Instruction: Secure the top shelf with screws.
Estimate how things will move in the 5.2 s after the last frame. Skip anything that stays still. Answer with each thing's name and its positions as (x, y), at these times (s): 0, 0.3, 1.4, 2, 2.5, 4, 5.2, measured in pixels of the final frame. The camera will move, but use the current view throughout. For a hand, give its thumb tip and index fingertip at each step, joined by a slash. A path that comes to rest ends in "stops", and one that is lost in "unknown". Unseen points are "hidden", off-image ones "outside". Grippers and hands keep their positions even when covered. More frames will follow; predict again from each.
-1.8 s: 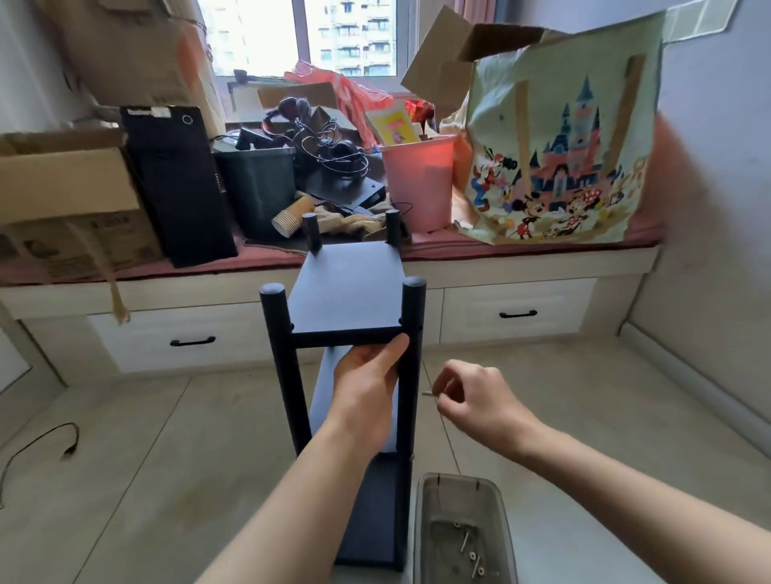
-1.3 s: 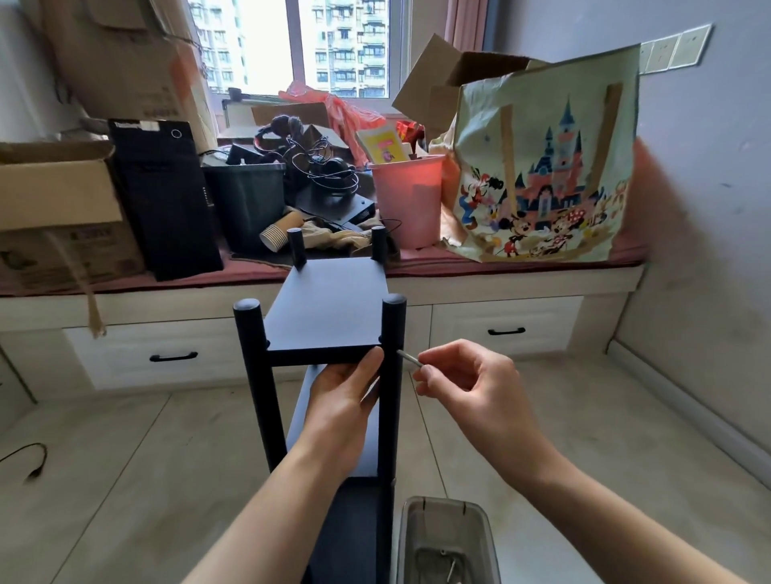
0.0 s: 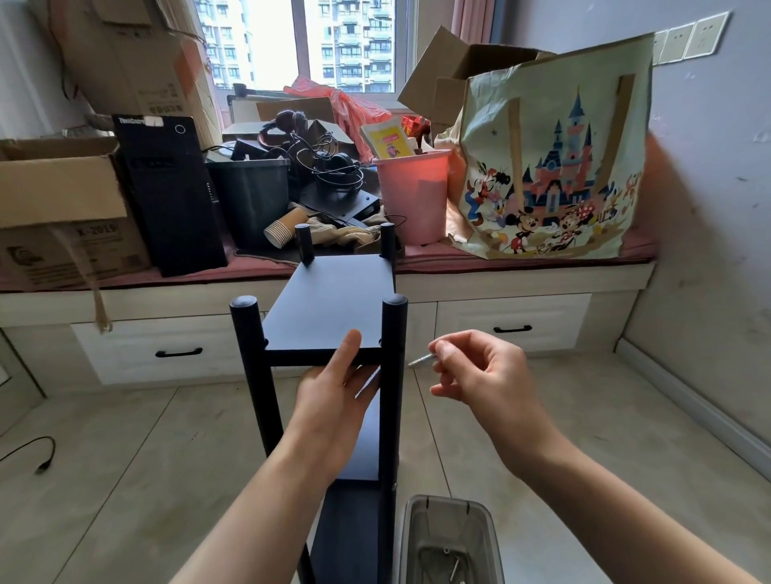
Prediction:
silver screw: (422, 359) hidden hidden hidden (417, 360) (400, 353) (399, 351)
left hand: (358, 336)/(372, 340) (330, 319)/(340, 310) (345, 338)/(351, 329) (355, 338)/(376, 341) (373, 362)/(381, 348) stops
right hand: (439, 345)/(430, 352) (396, 349)/(403, 372) (369, 377)/(385, 382) (380, 389)/(391, 392) (428, 382)/(429, 369) (397, 358)/(400, 351) (396, 357)/(400, 352)

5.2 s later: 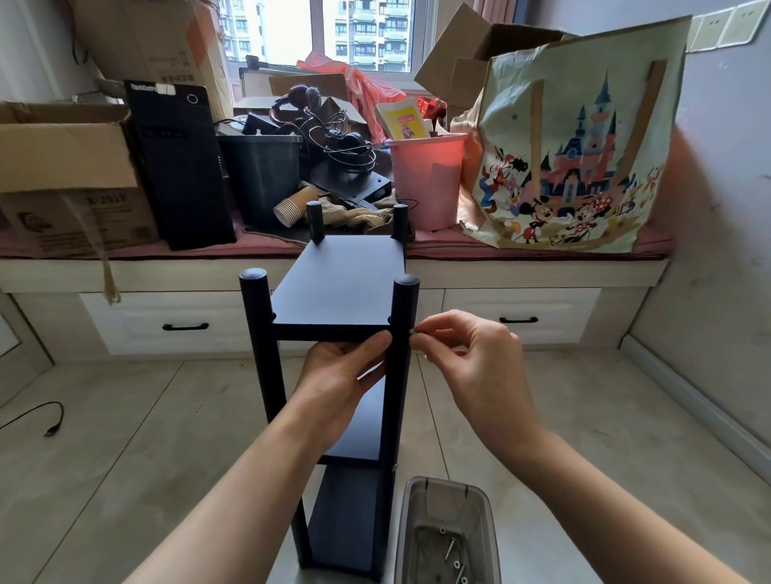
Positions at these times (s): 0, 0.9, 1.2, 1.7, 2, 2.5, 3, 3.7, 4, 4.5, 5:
black three-tier shelf rack: (341, 379) (344, 381) (343, 381) (343, 381) (342, 380) (342, 381) (343, 380) (340, 378) (337, 379) (325, 388) (323, 387)
silver screw: (413, 331) (417, 334) (413, 333) (413, 334) (413, 334) (413, 334) (413, 334) (407, 334) (400, 334) (374, 338) hidden
left hand: (385, 336)/(397, 323) (388, 333)/(398, 323) (387, 335)/(399, 325) (387, 329)/(400, 320) (385, 331)/(396, 320) (387, 333)/(398, 323) (388, 332)/(400, 323) (384, 328)/(397, 322) (378, 328)/(389, 317) (354, 339)/(322, 351) (378, 328)/(370, 293)
right hand: (410, 337)/(414, 333) (411, 341)/(417, 336) (411, 339)/(417, 336) (410, 328)/(416, 334) (407, 340)/(414, 335) (401, 329)/(413, 337) (418, 333)/(419, 335) (412, 329)/(410, 335) (401, 325)/(410, 305) (378, 339)/(370, 308) (378, 326)/(363, 309)

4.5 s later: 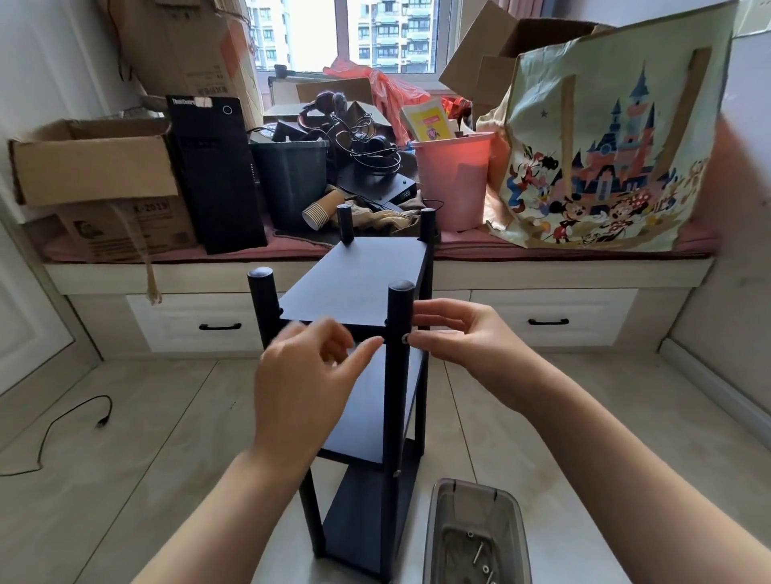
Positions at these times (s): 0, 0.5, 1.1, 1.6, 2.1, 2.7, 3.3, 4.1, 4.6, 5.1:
black three-tier shelf rack: (359, 388) (356, 387) (359, 385) (352, 386) (356, 385) (373, 386) (378, 374) (366, 375) (349, 396) (327, 388)
small metal nut: hidden hidden hidden hidden hidden hidden hidden (467, 511) (460, 439) hidden
left hand: (387, 340)/(356, 352) (410, 330)/(401, 295) (410, 336)/(400, 294) (385, 333)/(388, 295) (361, 330)/(358, 298) (372, 328)/(369, 305) (367, 328)/(369, 300) (380, 332)/(371, 305) (367, 325)/(363, 302) (354, 310)/(347, 292)
right hand: (410, 340)/(401, 310) (409, 328)/(395, 311) (384, 288)/(364, 296) (376, 289)/(358, 292) (431, 366)/(420, 372) (474, 555)/(471, 555) (485, 545)/(478, 555) (464, 518)/(467, 518) (462, 440)/(466, 445) (397, 327)/(391, 336)

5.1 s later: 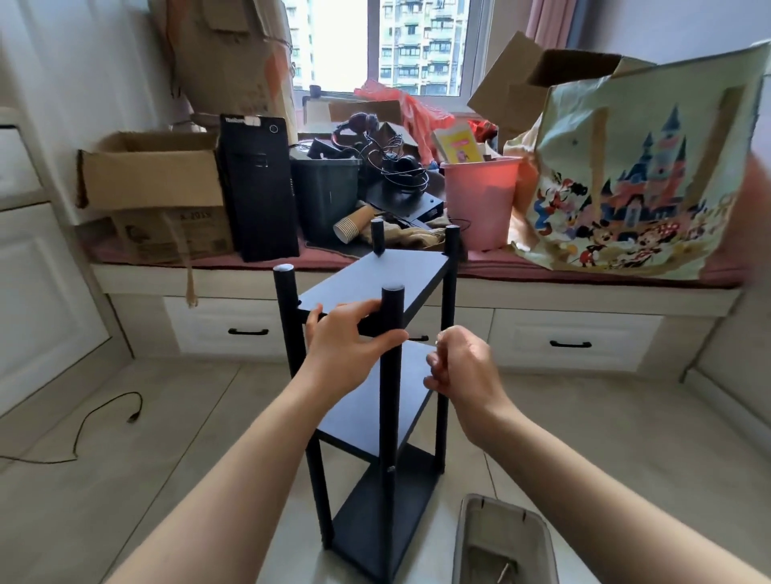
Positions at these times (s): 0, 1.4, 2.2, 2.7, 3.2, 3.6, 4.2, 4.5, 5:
black three-tier shelf rack: (379, 395) (222, 430) (261, 482) (265, 491) (268, 483) (255, 480) stops
small metal nut: hidden hidden hidden hidden hidden (194, 562) outside outside hidden
left hand: (407, 323)/(399, 306) (98, 429)/(99, 423) (150, 581)/(156, 577) outside outside/(157, 580) outside/(157, 576) outside/(176, 553) outside/(176, 560) outside/(177, 562)
right hand: (445, 341)/(440, 349) (240, 415)/(232, 429) (276, 492)/(274, 511) (273, 506)/(271, 523) (216, 537)/(216, 548) (192, 566)/(198, 563) outside outside outside

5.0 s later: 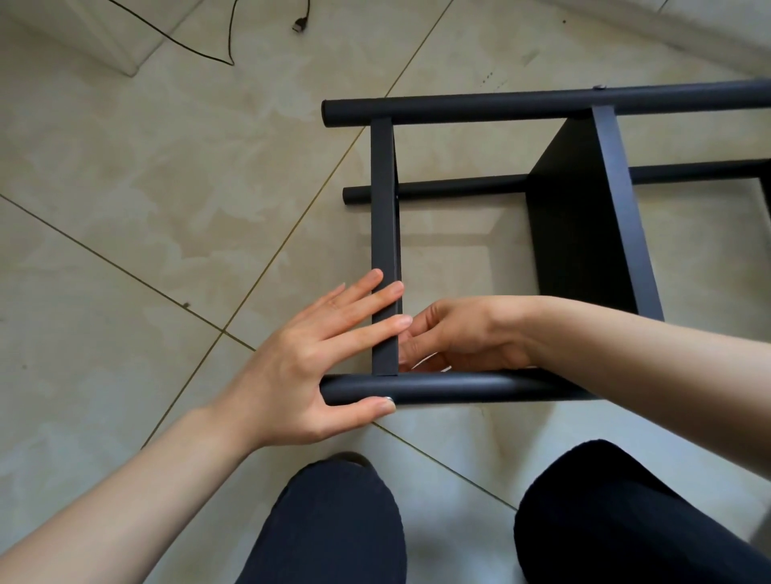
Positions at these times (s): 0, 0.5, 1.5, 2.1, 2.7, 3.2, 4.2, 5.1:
right hand: (390, 362)/(389, 368) (389, 366)/(389, 376) (392, 367)/(403, 375) (388, 367)/(394, 380) (390, 364)/(393, 378) (391, 369)/(401, 374) (390, 368)/(384, 372) (434, 365)/(403, 371)

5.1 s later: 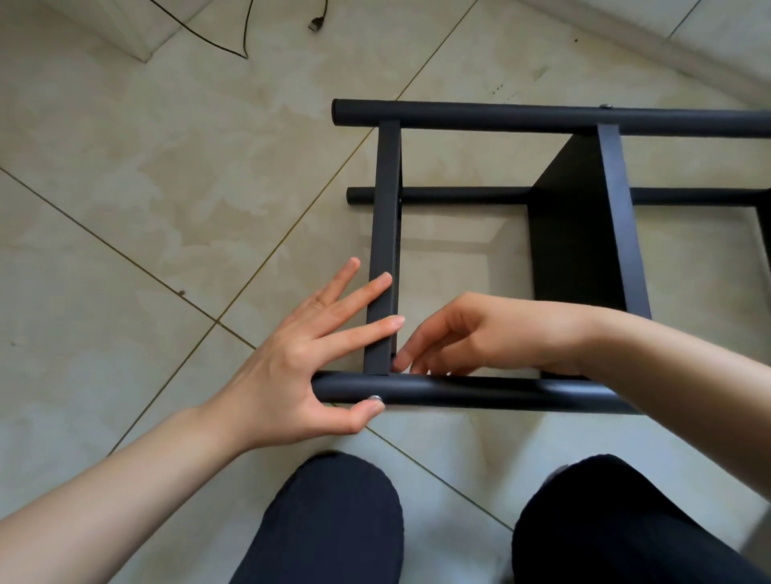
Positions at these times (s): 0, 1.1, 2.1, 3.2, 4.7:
black three-tier shelf rack: (587, 247) (631, 277) hidden hidden hidden
left hand: (379, 391)/(397, 314) (398, 354)/(383, 300) unknown
right hand: (426, 367)/(394, 372) (473, 371)/(469, 367) unknown

